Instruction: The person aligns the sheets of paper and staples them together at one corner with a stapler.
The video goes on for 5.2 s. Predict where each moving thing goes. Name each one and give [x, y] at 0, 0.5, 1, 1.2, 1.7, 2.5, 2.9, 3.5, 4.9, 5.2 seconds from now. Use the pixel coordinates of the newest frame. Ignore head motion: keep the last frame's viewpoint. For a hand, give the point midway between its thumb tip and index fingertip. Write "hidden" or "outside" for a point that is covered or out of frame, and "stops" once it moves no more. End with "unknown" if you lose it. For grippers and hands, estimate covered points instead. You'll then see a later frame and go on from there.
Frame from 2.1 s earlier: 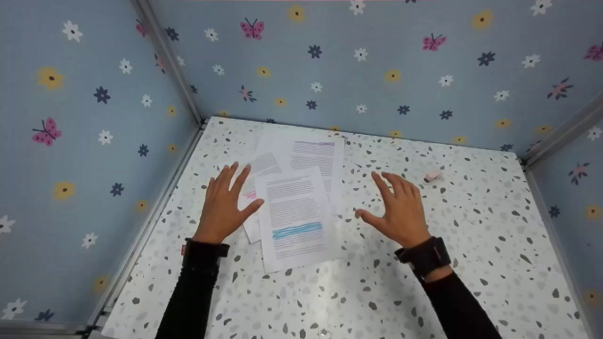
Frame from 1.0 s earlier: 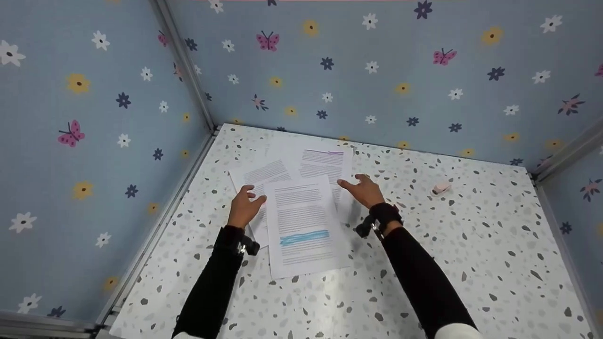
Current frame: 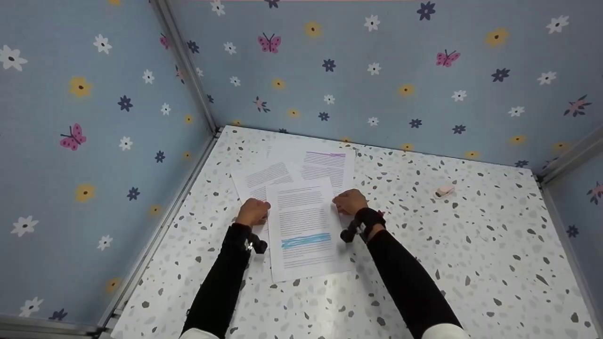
printed sheet with blue highlight across the middle: [304, 227] [304, 230] [303, 229] [303, 225] [310, 219] [351, 214] [374, 220] [390, 232] [391, 244] [391, 244]
left hand: [260, 204] [265, 204] [264, 204] [265, 200] [271, 191] [313, 177] [337, 181] [353, 196] [351, 210] [351, 210]
right hand: [328, 197] [325, 197] [326, 198] [327, 197] [336, 189] [382, 188] [406, 195] [422, 210] [419, 223] [421, 222]

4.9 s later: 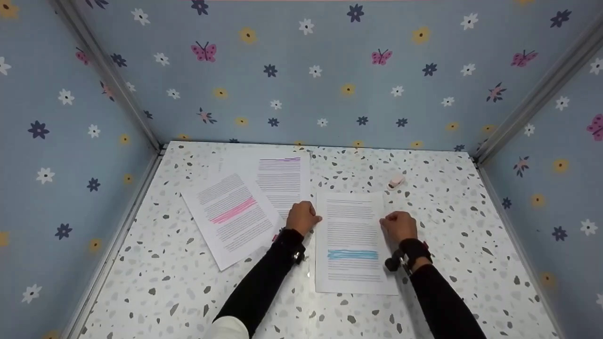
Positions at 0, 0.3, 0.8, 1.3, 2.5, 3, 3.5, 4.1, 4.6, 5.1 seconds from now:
printed sheet with pink highlight: [234, 212] [234, 212] [234, 212] [234, 212] [234, 212] [234, 212] [234, 210] [249, 210] [267, 216] [267, 215]
left hand: [311, 213] [311, 213] [311, 214] [311, 214] [258, 189] [228, 194] [228, 201] [249, 210] [267, 215] [237, 191]
right hand: [377, 216] [378, 215] [378, 216] [378, 216] [370, 202] [346, 193] [333, 193] [336, 196] [338, 198] [333, 190]

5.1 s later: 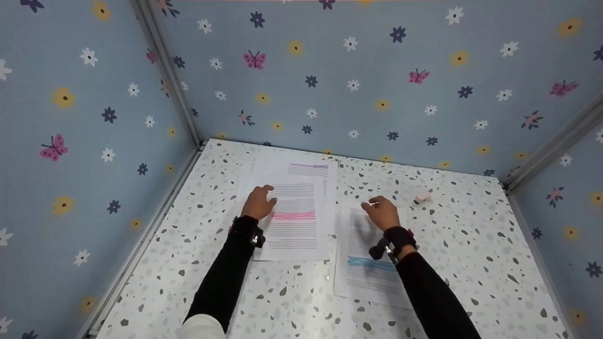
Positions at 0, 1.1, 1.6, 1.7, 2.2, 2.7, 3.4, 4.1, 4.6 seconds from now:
printed sheet with pink highlight: [293, 216] [292, 216] [294, 216] [295, 217] [296, 218] [299, 212] [329, 201] [372, 212] [378, 227]
left hand: [268, 190] [250, 207] [255, 202] [256, 204] [259, 203] [261, 199] [290, 185] [332, 193] [338, 207]
right hand: [359, 198] [326, 201] [322, 202] [320, 203] [322, 208] [327, 205] [359, 195] [400, 209] [406, 226]

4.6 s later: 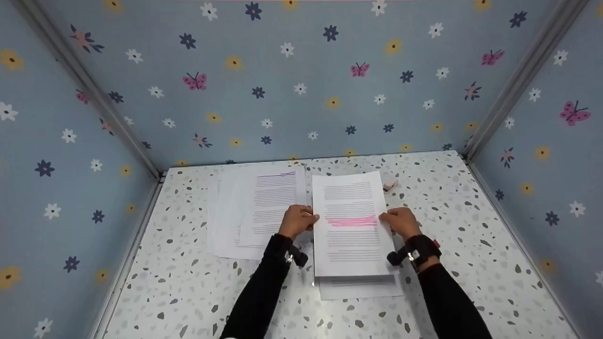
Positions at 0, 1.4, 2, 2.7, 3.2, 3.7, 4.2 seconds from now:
printed sheet with pink highlight: [352, 223] [355, 244] stops
left hand: [310, 212] [315, 235] stops
right hand: [378, 216] [381, 234] [380, 236] [378, 231] stops

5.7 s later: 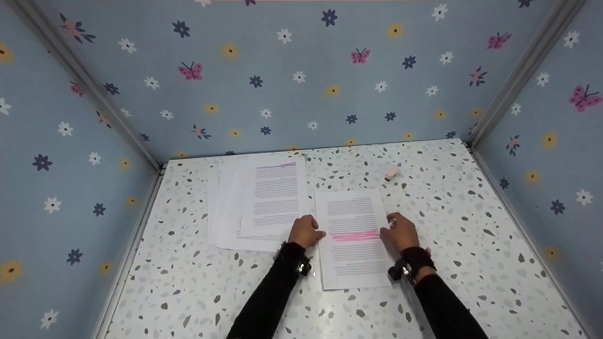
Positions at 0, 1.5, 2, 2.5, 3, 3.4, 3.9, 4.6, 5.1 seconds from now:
printed sheet with purple highlight: [276, 192] [276, 192] [276, 192] [276, 193] [274, 195] [274, 193] [276, 186] [299, 174] [328, 175]
left hand: [314, 227] [255, 187] [240, 193] [239, 195] [238, 195] [239, 194] [241, 192] [257, 176] [292, 174]
right hand: [378, 220] [332, 182] [306, 187] [302, 191] [299, 192] [297, 190] [300, 186] [324, 174] [357, 177]

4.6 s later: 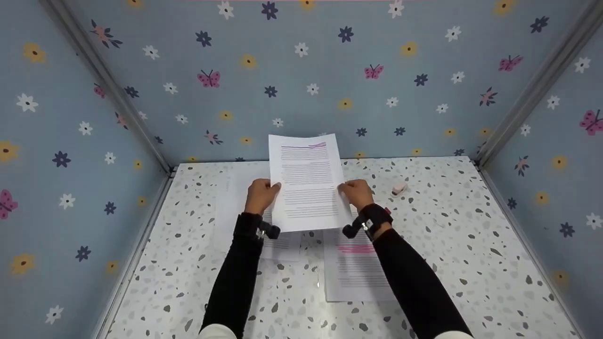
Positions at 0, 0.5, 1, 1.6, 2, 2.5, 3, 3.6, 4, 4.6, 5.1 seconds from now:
printed sheet with purple highlight: [308, 184] [338, 186] [355, 202] [362, 227] [362, 238] [362, 245] stops
left hand: [267, 184] [301, 183] [320, 197] [326, 224] [324, 237] [324, 244] stops
right hand: [332, 184] [366, 190] [381, 207] [387, 233] [392, 244] [390, 247] [387, 243] stops

